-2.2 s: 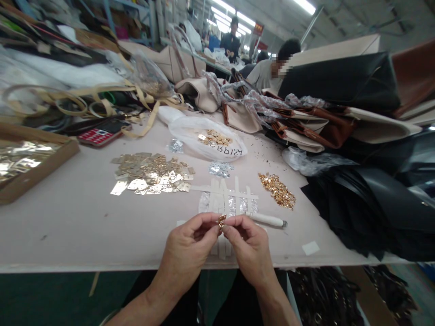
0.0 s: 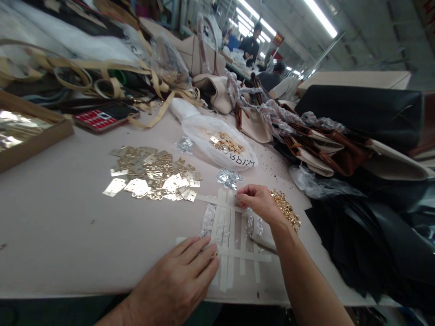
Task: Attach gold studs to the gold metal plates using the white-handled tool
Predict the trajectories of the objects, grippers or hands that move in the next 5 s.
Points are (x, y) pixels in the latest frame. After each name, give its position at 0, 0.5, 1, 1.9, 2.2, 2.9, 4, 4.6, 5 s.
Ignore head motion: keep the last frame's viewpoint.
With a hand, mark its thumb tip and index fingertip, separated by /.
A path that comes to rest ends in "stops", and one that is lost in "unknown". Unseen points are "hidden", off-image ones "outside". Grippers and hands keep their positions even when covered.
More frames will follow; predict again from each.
white-handled tool: (264, 243) (264, 243) (263, 242) (261, 240) (288, 247) (246, 253) (242, 250) (243, 260) (276, 288)
gold metal plate: (217, 255) (216, 258) (216, 259) (217, 260) (218, 257) (215, 257) (213, 254) (213, 258) (220, 265)
small silver washer: (237, 194) (219, 249) hidden hidden hidden hidden hidden hidden hidden
left hand: (214, 276)/(221, 262) (212, 276)/(221, 263) (212, 276)/(220, 262) (212, 281)/(221, 267) (211, 281)/(219, 267) (211, 278)/(218, 267) (211, 278)/(219, 264) (208, 280)/(206, 286) (214, 259)/(219, 264)
right hand: (238, 196)/(236, 197) (223, 255)/(218, 257) (226, 252)/(217, 258) (263, 245)/(260, 233) (293, 240)/(291, 230) (284, 230)/(274, 245) (269, 236)/(256, 262) (251, 235)/(251, 263) (293, 259)/(288, 288)

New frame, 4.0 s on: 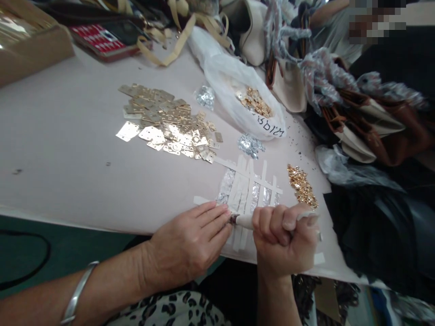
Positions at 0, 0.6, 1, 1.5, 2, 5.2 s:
white-handled tool: (268, 221) (276, 239) (314, 277) (292, 254) (265, 227) (323, 237)
gold metal plate: (230, 218) (230, 222) (235, 228) (238, 228) (236, 225) hidden
left hand: (226, 239)/(233, 227) (223, 239)/(220, 244) (229, 222)/(234, 227) (237, 264)/(233, 267) (227, 244)/(235, 234) unknown
right hand: (310, 213)/(287, 237) (290, 208)/(280, 236) (335, 243)/(320, 270) (338, 235)/(321, 253) (308, 213)/(298, 227) (293, 185)/(286, 181)

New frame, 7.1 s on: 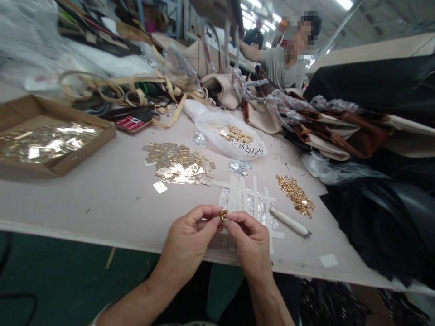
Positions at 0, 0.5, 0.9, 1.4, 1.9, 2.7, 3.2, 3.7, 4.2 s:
white-handled tool: (290, 222) (290, 222) (290, 222) (290, 222) (290, 222) (290, 222) (290, 222) (296, 219) (302, 216)
gold metal plate: (222, 214) (233, 218) (235, 218) (233, 221) (230, 224) (232, 226) stops
small silver washer: hidden hidden hidden hidden (246, 171) (243, 210) (233, 222) hidden hidden
left hand: (224, 218)/(222, 214) (234, 226)/(233, 228) (235, 225)/(238, 230) (225, 238)/(236, 232) (229, 238)/(236, 232) (228, 239)/(237, 233) (228, 239)/(236, 231) (227, 240)/(233, 234) (228, 239)/(237, 231)
right hand: (225, 221)/(225, 219) (232, 222)/(235, 223) (256, 196)/(253, 192) (248, 175)/(246, 176) (250, 175)/(245, 174) (245, 211)/(244, 211) (239, 227)/(233, 228) (264, 211)/(262, 206) (316, 208)/(310, 203)

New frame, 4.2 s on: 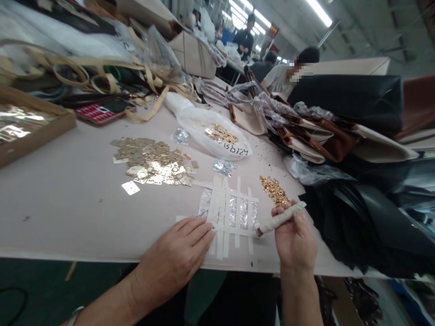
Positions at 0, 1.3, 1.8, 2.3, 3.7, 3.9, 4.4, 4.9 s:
white-handled tool: (280, 219) (230, 215) (216, 219) (237, 223) (242, 238) (239, 237) (233, 242) (237, 241)
gold metal plate: (213, 230) (212, 228) (209, 229) (212, 226) (215, 242) stops
left hand: (206, 245)/(216, 236) (207, 245)/(215, 237) (204, 246)/(212, 237) (205, 239)/(213, 237) (208, 262)/(218, 253) (208, 259)/(217, 252) (204, 261)/(210, 261) (204, 262)/(202, 270)
right hand: (293, 210)/(289, 206) (261, 198)/(254, 217) (217, 215)/(216, 233) (248, 202)/(247, 224) (270, 218)/(266, 232) (271, 218)/(265, 232) (235, 227)/(232, 249) (231, 220)/(231, 242)

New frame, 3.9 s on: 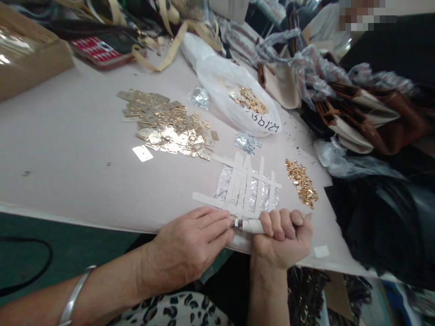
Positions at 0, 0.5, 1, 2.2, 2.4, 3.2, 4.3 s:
white-handled tool: (264, 226) (273, 243) (276, 242) (282, 215) stops
gold metal plate: (232, 223) (231, 223) (232, 225) (249, 216) (251, 215) hidden hidden
gold metal plate: (143, 153) (143, 153) (143, 153) (143, 153) (143, 153) (143, 147) (206, 193)
left hand: (227, 243)/(235, 236) (223, 245)/(228, 244) (222, 246)/(219, 252) unknown
right hand: (307, 212)/(298, 227) (276, 223)/(267, 248) (268, 211)/(261, 235) (289, 179)/(280, 177) (286, 178)/(281, 175) (285, 181)/(282, 178) (216, 205)/(211, 204)

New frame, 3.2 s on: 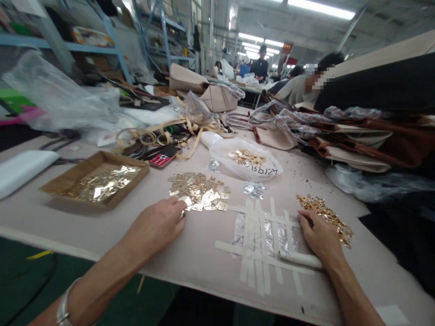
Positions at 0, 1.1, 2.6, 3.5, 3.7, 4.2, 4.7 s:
gold metal plate: (184, 210) (225, 239) hidden (249, 243) (249, 247) (250, 244) (247, 247)
small silver washer: hidden hidden hidden (266, 197) (262, 211) (260, 229) (249, 244)
left hand: (180, 215)/(184, 215) (220, 237)/(228, 230) (246, 249)/(254, 244) (247, 253)/(252, 250) (247, 257)/(252, 256) (244, 261)/(252, 257) (243, 264)/(251, 256)
right hand: (302, 217)/(299, 214) (231, 247)/(228, 246) (272, 205)/(267, 202) (266, 197)/(266, 198) (261, 212)/(264, 211) (260, 231)/(259, 230) (254, 248)/(248, 246)

